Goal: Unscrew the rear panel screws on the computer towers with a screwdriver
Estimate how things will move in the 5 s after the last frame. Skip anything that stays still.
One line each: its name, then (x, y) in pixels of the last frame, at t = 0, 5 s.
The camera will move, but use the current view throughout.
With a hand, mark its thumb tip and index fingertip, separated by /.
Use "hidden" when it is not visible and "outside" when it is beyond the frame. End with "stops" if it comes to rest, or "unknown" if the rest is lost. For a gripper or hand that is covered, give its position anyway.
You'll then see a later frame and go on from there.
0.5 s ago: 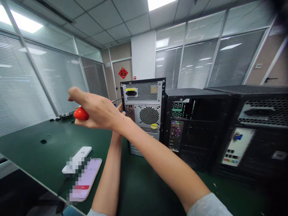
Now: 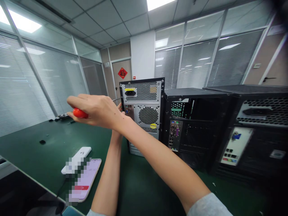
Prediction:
right hand: (69, 112)/(74, 108) (73, 108)/(54, 93)

